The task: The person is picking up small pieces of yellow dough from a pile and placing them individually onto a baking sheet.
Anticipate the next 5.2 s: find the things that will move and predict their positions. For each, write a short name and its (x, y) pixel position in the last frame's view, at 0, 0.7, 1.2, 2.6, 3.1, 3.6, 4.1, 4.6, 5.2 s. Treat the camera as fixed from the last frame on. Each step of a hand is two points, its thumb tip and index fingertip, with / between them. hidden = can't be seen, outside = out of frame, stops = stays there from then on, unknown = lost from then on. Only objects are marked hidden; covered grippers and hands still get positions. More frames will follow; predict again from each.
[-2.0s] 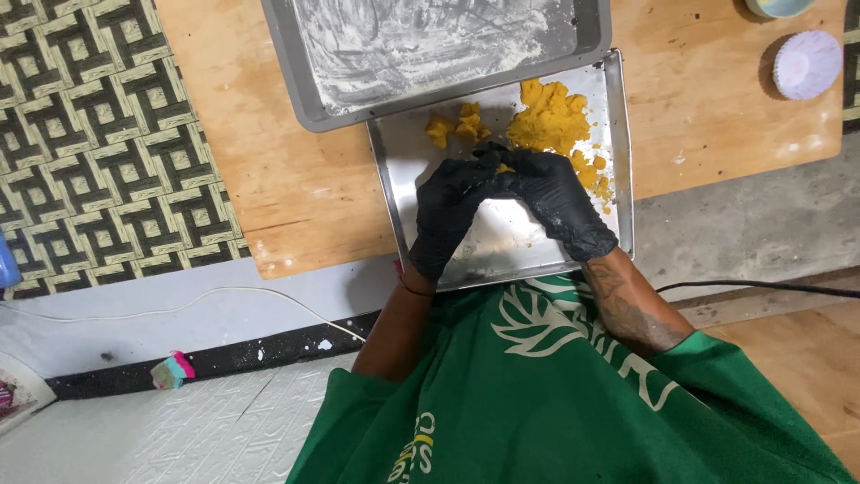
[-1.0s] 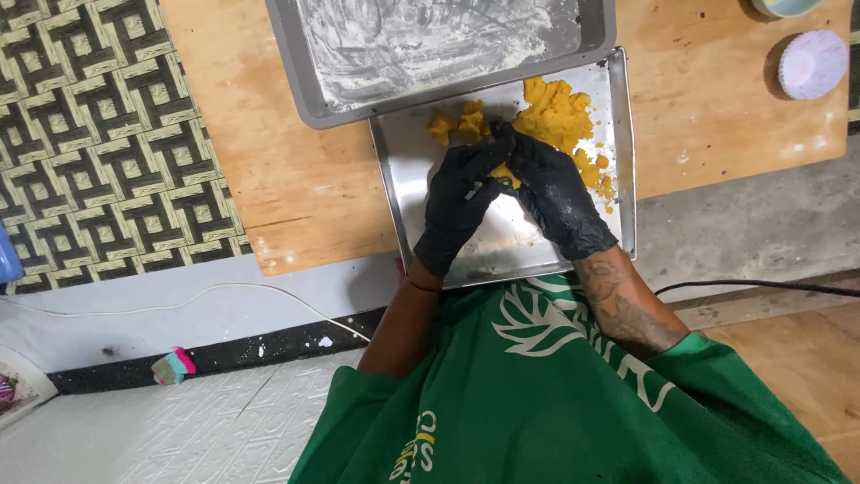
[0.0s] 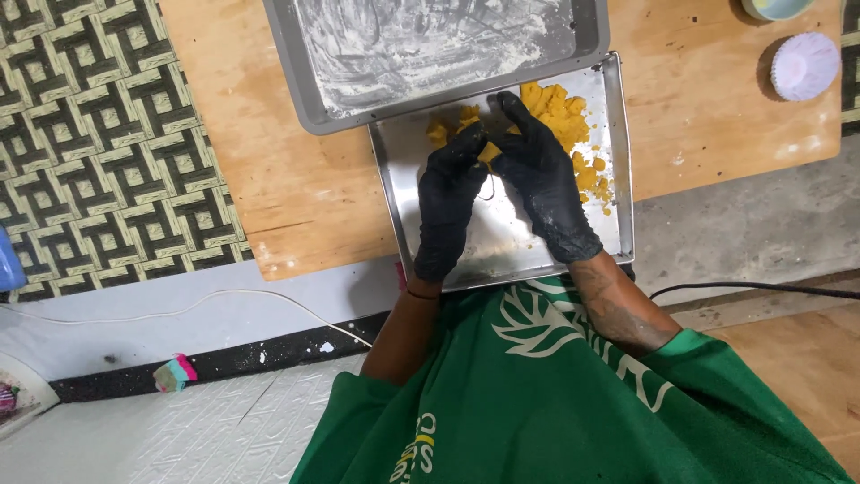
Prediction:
small metal cookie cutter: (486, 153) (489, 164) (489, 165) (434, 177) (422, 165) (427, 165) (496, 186) (496, 186) (485, 191)
small piece of yellow dough: (488, 152) (492, 161) (490, 163) (493, 207) (493, 173) (490, 195) (545, 146) (535, 158) (495, 186)
left hand: (483, 162)/(469, 138) (493, 166)/(476, 138) (493, 165)/(483, 144) (459, 178)/(429, 154) (438, 170)/(409, 157) (442, 169)/(415, 154) (502, 211)/(479, 158) (483, 195)/(476, 155) (498, 200)/(483, 174)
right hand: (489, 155)/(507, 101) (484, 171)/(500, 146) (489, 163)/(496, 150) (481, 215)/(486, 164) (485, 178)/(487, 133) (465, 208)/(468, 172) (528, 139)/(535, 120) (526, 148)/(529, 135) (491, 184)/(493, 170)

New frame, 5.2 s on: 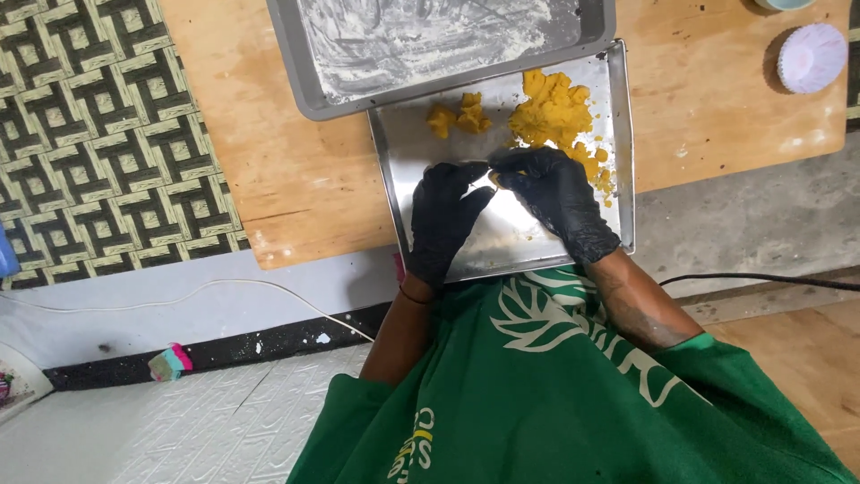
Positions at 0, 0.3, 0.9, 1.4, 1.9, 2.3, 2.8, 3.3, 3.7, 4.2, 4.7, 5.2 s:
small metal cookie cutter: (485, 181) (486, 183) (490, 184) (490, 183) (493, 184) (496, 188) (495, 191) (499, 193) (501, 195) (499, 194) (503, 192) (504, 199)
small piece of yellow dough: (494, 177) (494, 177) (492, 177) (493, 180) (494, 182) (495, 183) (494, 183) (496, 188) (497, 193) (495, 193) (504, 193) (505, 199)
left hand: (498, 191)/(483, 164) (498, 188)/(481, 171) (492, 203)/(480, 176) (499, 198)/(487, 170) (500, 199)/(495, 164) (501, 192)/(487, 172) (488, 184)/(479, 182) (502, 180)/(489, 183) (500, 215)/(491, 179) (508, 207)/(500, 172) (507, 186)/(501, 175) (504, 208)/(516, 177)
right hand: (491, 175)/(493, 160) (487, 172)/(493, 161) (509, 154)/(506, 147) (491, 176)/(498, 159) (509, 153)/(514, 146) (512, 168)/(509, 153) (500, 184)/(502, 172) (513, 159)/(513, 146) (531, 152)/(534, 138) (510, 187)/(512, 177) (512, 176)/(513, 164) (528, 155)/(530, 151)

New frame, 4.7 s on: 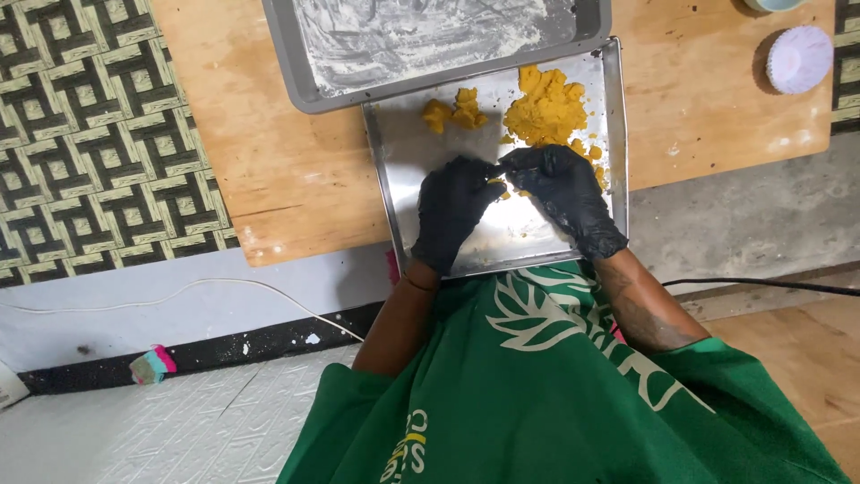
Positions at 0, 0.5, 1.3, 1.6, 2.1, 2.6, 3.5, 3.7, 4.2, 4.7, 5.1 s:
small metal cookie cutter: (499, 188) (500, 195) (484, 187) stops
small piece of yellow dough: (500, 190) (500, 196) (483, 188) stops
left hand: (502, 183)/(497, 172) (499, 205)/(511, 173) (506, 218)/(480, 146) (475, 189)/(473, 173) (478, 184)/(471, 177) (486, 201)/(473, 172) (473, 180)/(468, 174) (466, 195)/(459, 188) (460, 199)/(450, 193) stops
right hand: (508, 173)/(509, 160) (524, 151)/(526, 148) (513, 172)/(513, 155) (488, 188)/(488, 177) (483, 171)/(485, 160) (485, 171)/(491, 139) (480, 198)/(486, 148) (475, 231)/(470, 161) (464, 245)/(453, 173) (465, 234)/(465, 155) (461, 231)/(464, 151)

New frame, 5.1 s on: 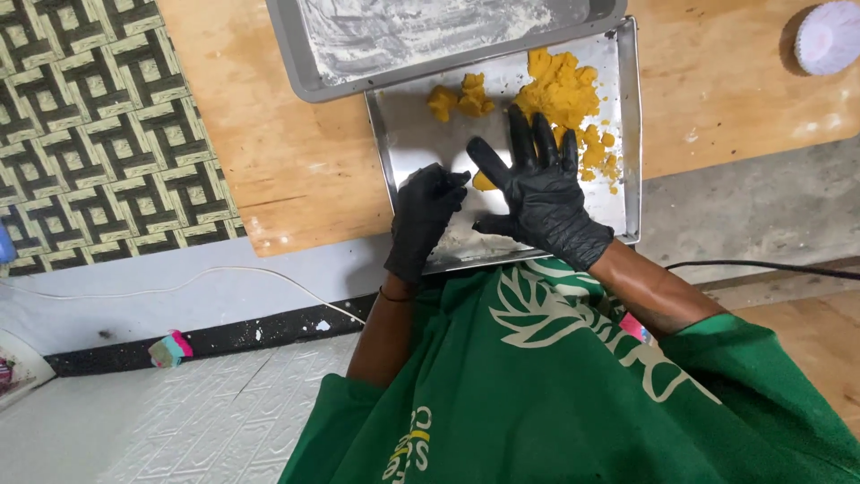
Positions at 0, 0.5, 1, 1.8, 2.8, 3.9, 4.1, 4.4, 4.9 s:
small metal cookie cutter: (485, 180) (485, 180) (485, 180) (480, 172) (485, 171) (496, 162) (493, 163) (494, 160) (488, 167)
small piece of yellow dough: (484, 180) (486, 172) (484, 175) (480, 172) (485, 171) (496, 163) (492, 163) (495, 161) (485, 168)
left hand: (469, 189)/(460, 187) (467, 189)/(456, 188) (480, 197)/(468, 146) (482, 183)/(470, 153) (469, 189)/(463, 151) (503, 172)/(500, 139) (499, 172)/(496, 141) (499, 173)/(493, 142) (490, 171)/(476, 157)
right hand: (466, 225)/(468, 142) (471, 242)/(458, 159) (485, 205)/(494, 126) (491, 184)/(488, 147) (472, 201)/(475, 128) (513, 162)/(512, 142) (507, 155)/(506, 141) (506, 147)/(516, 126) (472, 218)/(480, 140)

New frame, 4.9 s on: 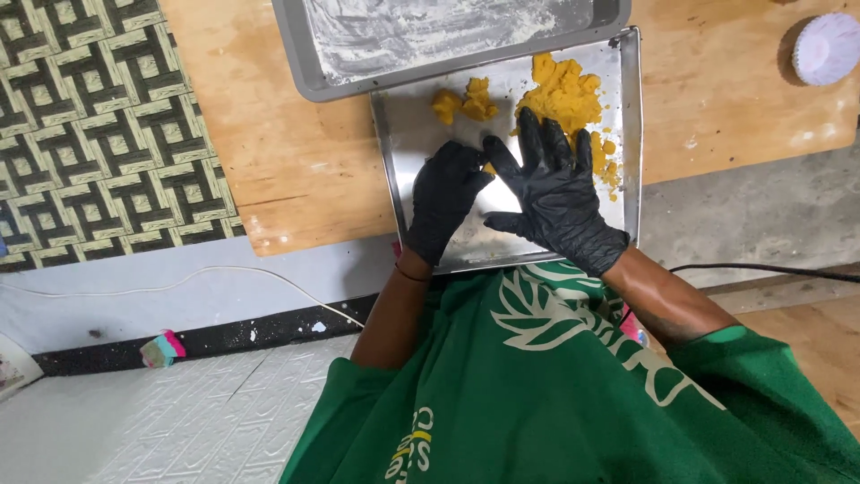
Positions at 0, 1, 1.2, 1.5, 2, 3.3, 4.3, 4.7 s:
left hand: (492, 171)/(479, 157) (472, 169)/(469, 158) (473, 168)/(467, 158) (477, 167)/(464, 158) (474, 167)/(461, 159) (495, 166)/(487, 139) (485, 169)/(478, 150) (457, 163)/(427, 119)
right hand: (476, 217)/(485, 139) (471, 218)/(481, 128) (470, 215)/(482, 126) (472, 218)/(477, 129) (466, 223)/(466, 143) (492, 148)/(512, 113) (473, 198)/(486, 138) (464, 222)/(471, 144)

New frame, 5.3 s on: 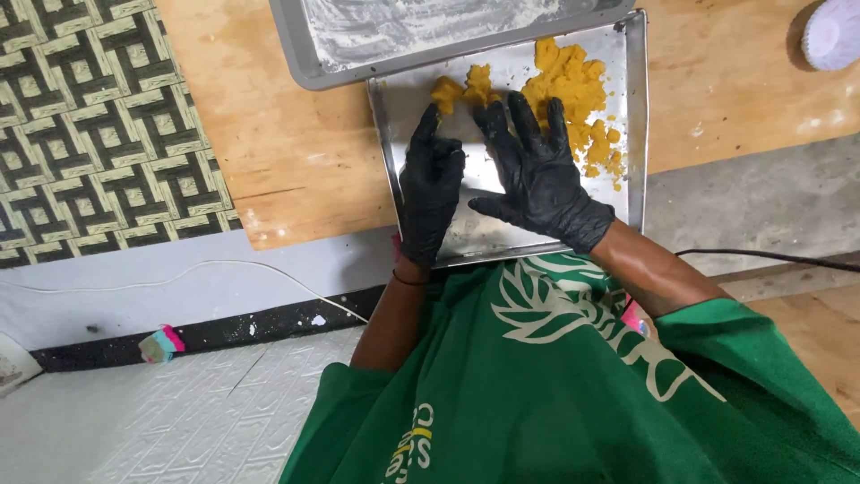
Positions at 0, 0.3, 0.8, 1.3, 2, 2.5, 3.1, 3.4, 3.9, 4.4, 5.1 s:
small metal cookie cutter: hidden (497, 137) (497, 137) (497, 137) (497, 137) (498, 140) (489, 135) (503, 150) (507, 153) (505, 144) (511, 156)
small piece of yellow dough: hidden (497, 136) (497, 136) (497, 136) (497, 136) (499, 138) (490, 134) (505, 148) (512, 153) (506, 142) (513, 153)
left hand: (456, 151)/(426, 110) (456, 153)/(435, 109) (456, 152)/(432, 116) (456, 152)/(434, 118) (463, 156)/(443, 119) (461, 153)/(443, 120) (462, 156)/(442, 119) (467, 155)/(458, 129) (497, 167)/(474, 132) (513, 165)/(470, 118) (528, 171)/(495, 122)
right hand: (463, 205)/(470, 120) (470, 197)/(487, 103) (473, 208)/(478, 126) (465, 218)/(467, 134) (478, 176)/(494, 98) (473, 148)/(498, 114) (472, 140)/(489, 112) (473, 162)/(504, 114) (498, 157)/(512, 136) (532, 147)/(527, 136) (503, 149)/(522, 103)

